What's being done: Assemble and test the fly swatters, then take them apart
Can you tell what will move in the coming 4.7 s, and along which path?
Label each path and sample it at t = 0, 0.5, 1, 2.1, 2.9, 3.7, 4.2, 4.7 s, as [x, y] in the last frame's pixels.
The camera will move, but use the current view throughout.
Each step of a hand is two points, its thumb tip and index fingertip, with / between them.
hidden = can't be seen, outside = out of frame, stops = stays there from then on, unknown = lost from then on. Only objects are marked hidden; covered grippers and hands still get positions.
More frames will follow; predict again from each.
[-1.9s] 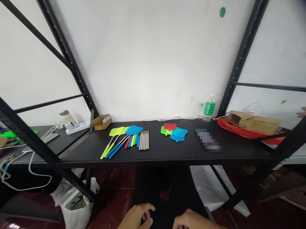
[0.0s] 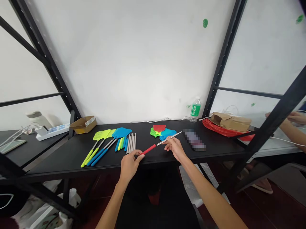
red swatter handle: [149, 150] [149, 150] [149, 151] [148, 150] [147, 153] [140, 150] stops
metal rod: [169, 138] [169, 138] [166, 139] [161, 142] [159, 145] [151, 141] stops
red swatter head: [159, 128] [159, 128] [159, 128] [159, 128] [159, 128] [156, 127] [156, 123] [167, 130]
left hand: [143, 154]/[142, 154] [142, 154]/[142, 154] [142, 154]/[142, 154] [141, 154]/[143, 152] [142, 156]/[144, 153] [137, 151]/[141, 154] stops
right hand: [167, 137]/[167, 139] [165, 138]/[165, 139] [161, 142]/[160, 143] [165, 139]/[163, 140] [160, 141]/[163, 147] [152, 133]/[158, 128] [158, 125]/[159, 126] [167, 136]/[168, 136]

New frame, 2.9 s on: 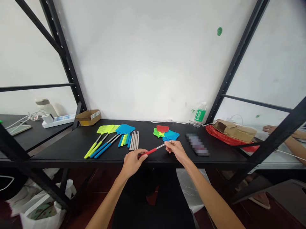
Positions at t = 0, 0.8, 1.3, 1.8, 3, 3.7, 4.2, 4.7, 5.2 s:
red swatter handle: [150, 152] [143, 148] [144, 148] [143, 148] [147, 151] [148, 152] [148, 153] [147, 153] [145, 154]
metal rod: [162, 146] [154, 140] [154, 140] [154, 140] [159, 145] stops
red swatter head: [163, 128] [159, 128] [159, 123] [171, 131] [173, 132] [175, 131] [175, 131] [174, 132] [175, 134]
left hand: [146, 154]/[148, 152] [142, 148]/[145, 152] [142, 148]/[145, 151] [142, 148]/[145, 151] [145, 151]/[147, 152] [148, 154]/[150, 153] [146, 152]/[148, 158] [145, 152]/[148, 158] [147, 154]/[149, 153]
right hand: [165, 142]/[166, 148] [156, 133]/[162, 129] [162, 126]/[163, 126] [172, 137]/[172, 137] [173, 137]/[172, 139] [173, 136]/[172, 141] [174, 137]/[173, 141] [172, 138]/[169, 141] [170, 139]/[165, 142]

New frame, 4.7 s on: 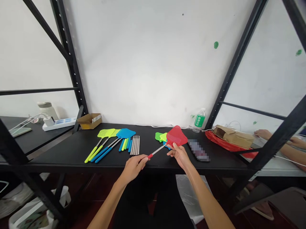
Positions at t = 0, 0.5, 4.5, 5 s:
red swatter handle: [149, 157] [147, 159] [94, 157] [94, 157]
metal rod: [159, 149] [160, 150] [111, 143] [111, 143]
red swatter head: [176, 137] [174, 139] [119, 134] [119, 134]

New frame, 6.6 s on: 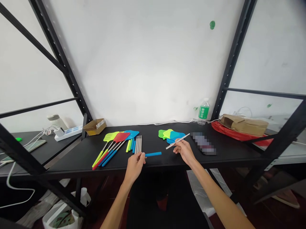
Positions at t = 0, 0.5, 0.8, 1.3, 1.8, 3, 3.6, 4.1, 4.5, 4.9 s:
metal rod: [178, 141] [172, 144] [173, 144] [172, 143] [173, 142] [166, 143] [166, 144] [168, 147] stops
blue swatter head: [177, 135] [177, 135] [177, 135] [177, 135] [177, 135] [175, 135] [186, 142] stops
left hand: [144, 153]/[144, 163] [145, 154]/[144, 164] [144, 153]/[145, 163] [146, 155]/[146, 165] [148, 160]/[149, 164] [145, 156]/[147, 162] [144, 156]/[148, 159] [145, 156]/[148, 159] [145, 157]/[148, 159] [142, 156]/[145, 156]
right hand: [175, 141]/[176, 142] [170, 145]/[170, 144] [171, 144]/[172, 144] [171, 144]/[171, 143] [172, 143]/[171, 143] [173, 140]/[175, 129] [184, 138]/[185, 137] [187, 141]/[188, 138] stops

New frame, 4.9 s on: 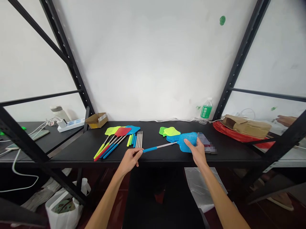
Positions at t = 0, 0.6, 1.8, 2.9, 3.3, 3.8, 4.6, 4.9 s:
blue swatter handle: [150, 149] [151, 151] [101, 150] stops
metal rod: [167, 145] [166, 147] [111, 138] stops
blue swatter head: [187, 142] [184, 143] [120, 129] stops
yellow swatter handle: [129, 141] [129, 141] [129, 140] [123, 141] [133, 138] [158, 143] [156, 142] [153, 142]
metal rod: [142, 139] [142, 139] [142, 139] [142, 141] [145, 141] [180, 132] [160, 126] [157, 125]
left hand: [143, 150]/[145, 151] [145, 152]/[147, 152] [142, 148]/[140, 147] [120, 146]/[120, 148] [129, 144]/[129, 144] [152, 147]/[153, 148] [154, 149]/[157, 152] [151, 148]/[154, 150]
right hand: [186, 140]/[188, 137] [182, 142]/[183, 139] [181, 142]/[180, 141] [141, 143]/[142, 141] [142, 145]/[144, 144] [175, 130]/[173, 133] [155, 139]/[153, 137] [170, 134]/[176, 132]

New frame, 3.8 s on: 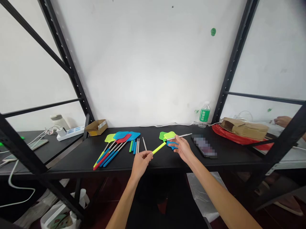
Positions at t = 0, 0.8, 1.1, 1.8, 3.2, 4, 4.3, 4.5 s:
yellow swatter handle: [159, 148] [156, 147] [153, 147] [155, 149] [156, 154] [134, 143] [105, 149] [109, 153]
metal rod: [180, 137] [160, 131] [157, 130] [161, 131] [166, 137] [147, 131] [114, 138] [121, 143]
yellow swatter head: [170, 135] [170, 135] [169, 136] [175, 117] [180, 118] [163, 118] [124, 125] [129, 135]
left hand: [153, 153]/[154, 153] [155, 155]/[158, 157] [152, 154]/[155, 155] [153, 156]/[156, 157] [155, 160]/[158, 163] [131, 149]/[134, 151] [101, 153]/[102, 154] [104, 155]/[105, 158]
right hand: [175, 134]/[174, 138] [155, 144]/[154, 142] [170, 138]/[176, 136] [178, 118]/[178, 118] [183, 120]/[182, 117] [177, 132]/[175, 133] [161, 146]/[160, 145] [147, 147]/[148, 150]

